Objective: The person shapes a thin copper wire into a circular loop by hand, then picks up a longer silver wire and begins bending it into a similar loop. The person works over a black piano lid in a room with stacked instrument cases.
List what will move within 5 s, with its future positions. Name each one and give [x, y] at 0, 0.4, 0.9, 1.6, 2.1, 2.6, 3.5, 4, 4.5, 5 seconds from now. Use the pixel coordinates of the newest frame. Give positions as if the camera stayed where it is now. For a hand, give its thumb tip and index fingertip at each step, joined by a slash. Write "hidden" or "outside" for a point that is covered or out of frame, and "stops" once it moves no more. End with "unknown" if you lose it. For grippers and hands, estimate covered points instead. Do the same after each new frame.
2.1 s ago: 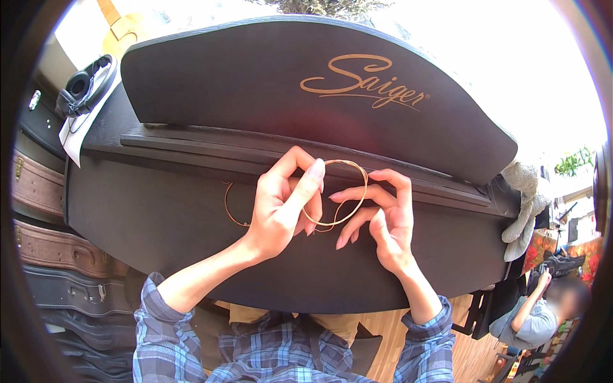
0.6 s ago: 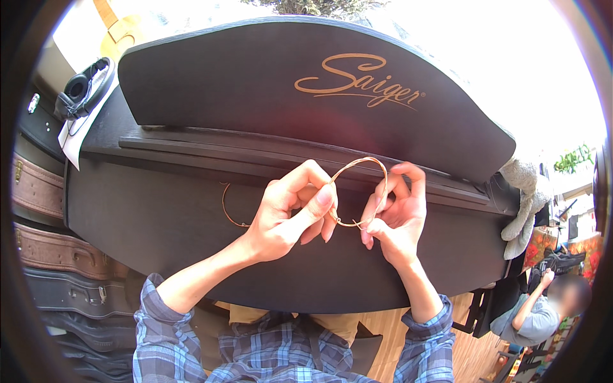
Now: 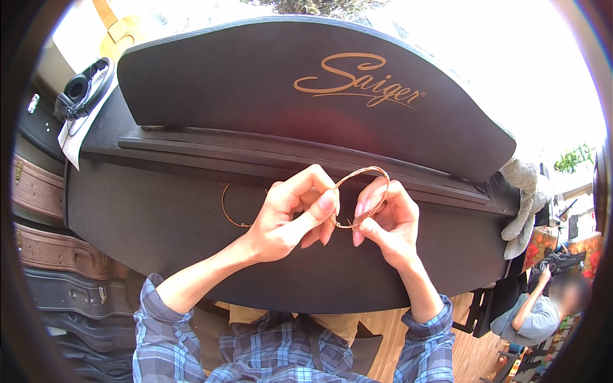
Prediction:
coiled copper wire: [359, 196] [354, 194] [351, 190] [340, 173] [351, 182] [347, 200] [241, 303] hidden hidden hidden
left hand: [331, 194]/[329, 208] [327, 188]/[325, 203] [316, 175]/[317, 193] [315, 174]/[314, 179] [321, 179]/[319, 187] [320, 194]/[318, 199] [297, 173]/[290, 181] [332, 172]/[306, 183] [190, 305]/[183, 305] [205, 307]/[191, 304]
right hand: [356, 220]/[368, 206] [350, 217]/[363, 207] [342, 232]/[355, 203] [356, 210]/[389, 184] [355, 222]/[383, 200] [368, 214]/[395, 179] [315, 261]/[312, 254] [239, 328]/[236, 320] [268, 322]/[262, 316] [298, 283]/[293, 276]

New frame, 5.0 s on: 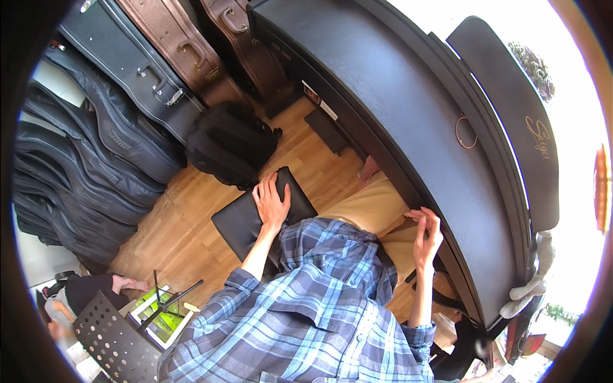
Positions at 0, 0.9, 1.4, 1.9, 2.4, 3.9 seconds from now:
left hand: [286, 186]/[275, 174] [290, 188]/[279, 176] [289, 191]/[278, 179] [283, 192]/[279, 181] [281, 201]/[276, 193] [265, 186]/[261, 182]
right hand: [423, 217]/[423, 209] [426, 218]/[429, 212] [405, 223]/[410, 216] [398, 221]/[394, 216] [399, 220]/[399, 216] [432, 253]/[440, 246]

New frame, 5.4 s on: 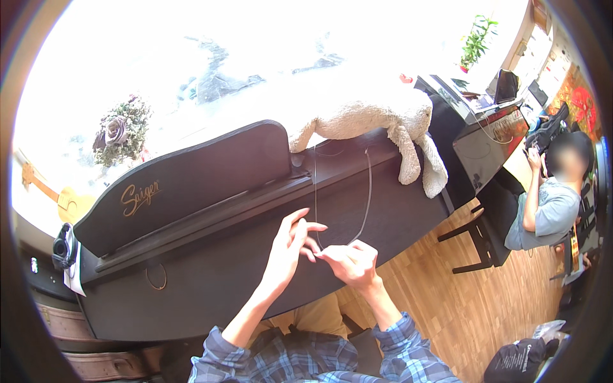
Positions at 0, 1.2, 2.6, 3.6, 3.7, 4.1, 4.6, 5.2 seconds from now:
long thin silver wire: [340, 244] [297, 261] [314, 263] [226, 275] [204, 285] [211, 279] [224, 282] [221, 285]
gray plush rabbit: [374, 113] [374, 113] [379, 97] [370, 116] stops
left hand: [301, 219]/[308, 211] [271, 318]/[274, 327] [269, 255]/[272, 268] [181, 265]/[190, 274] [168, 269]/[178, 278] [176, 278]/[187, 284] [183, 278]/[195, 283] [185, 276]/[196, 283]
right hand: [325, 252]/[326, 254] [323, 190]/[311, 197] [360, 104]/[381, 72] [267, 338]/[260, 328] [278, 335]/[271, 328] [246, 325]/[240, 286] [223, 339]/[221, 324] [242, 262]/[240, 248]

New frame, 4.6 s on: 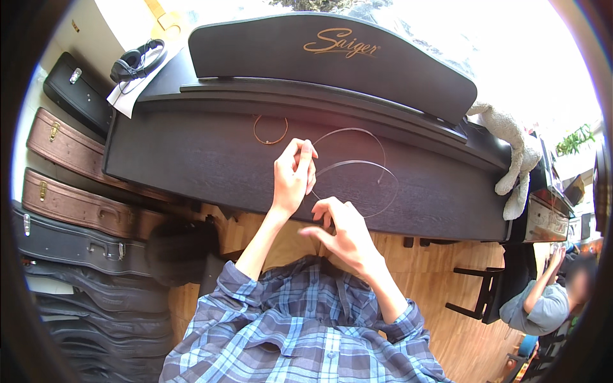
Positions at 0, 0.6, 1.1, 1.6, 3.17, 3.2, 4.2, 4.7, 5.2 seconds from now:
long thin silver wire: [352, 172] [352, 174] [366, 115] [396, 122] [384, 154] [384, 153] [381, 151] [382, 146] [381, 144]
left hand: [309, 145]/[313, 158] [316, 144]/[320, 158] [343, 98]/[337, 80] [382, 101]/[385, 101] [387, 129]/[389, 125] [387, 129]/[390, 124] [380, 115]/[379, 122] stops
right hand: [305, 231]/[316, 214] [388, 164]/[392, 151] [394, 105]/[414, 92] [424, 107]/[415, 104] [391, 119]/[394, 109] [391, 118]/[394, 110] [385, 120]/[390, 111] [381, 127]/[381, 109] [384, 118]/[388, 113]

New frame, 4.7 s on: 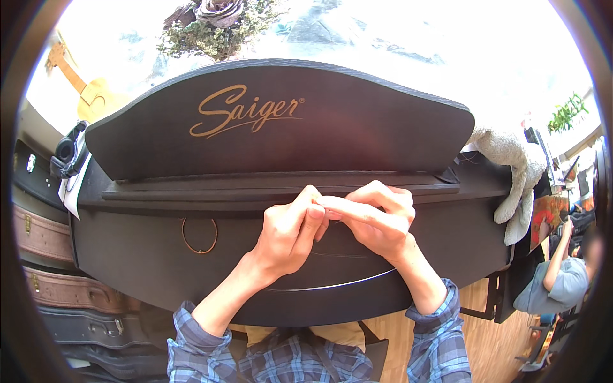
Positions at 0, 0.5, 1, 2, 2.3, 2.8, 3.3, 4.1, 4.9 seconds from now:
long thin silver wire: [335, 249] [333, 245] [337, 244] [332, 227] [333, 225] [342, 224] [333, 241] [323, 242] [312, 235]
left hand: [326, 204]/[327, 214] [326, 200]/[327, 211] [332, 206]/[334, 210] [317, 188]/[319, 202] [321, 191]/[322, 196] [330, 202]/[335, 204] [323, 207]/[325, 215] [304, 204]/[302, 207] [292, 207]/[288, 209]
right hand: [334, 208]/[326, 196] [336, 197]/[339, 196] [352, 185]/[359, 175] [335, 204]/[346, 194] [334, 202]/[343, 194] [355, 190]/[355, 196] [349, 218]/[334, 226] [326, 213]/[322, 208] [326, 206]/[321, 204]

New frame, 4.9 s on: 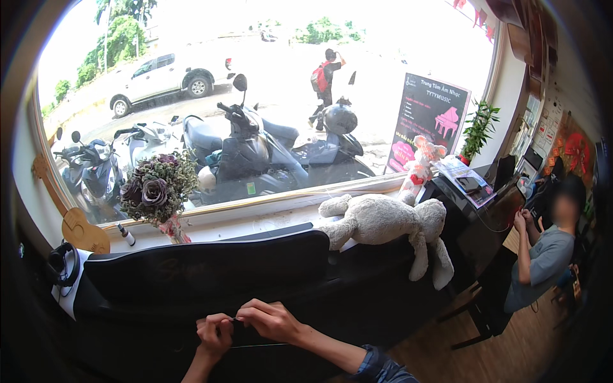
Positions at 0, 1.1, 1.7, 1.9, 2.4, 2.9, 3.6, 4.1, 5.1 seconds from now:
long thin silver wire: [241, 333] [251, 327] [251, 326] [250, 323] [252, 325] [248, 323] [254, 316] [252, 320] [264, 316]
left hand: [226, 318]/[225, 320] [230, 313]/[236, 314] [229, 311]/[238, 310] [232, 312]/[232, 308] [237, 312]/[229, 308] [232, 311]/[225, 305] [238, 318]/[238, 308] [235, 315]/[229, 307] [234, 316]/[238, 308]
right hand: [244, 315]/[238, 314] [260, 300]/[261, 298] [254, 305]/[251, 299] [259, 302]/[257, 297] [259, 303]/[258, 300] [254, 307]/[255, 303] [263, 301]/[264, 298] [261, 304]/[263, 302] [262, 309]/[264, 309]

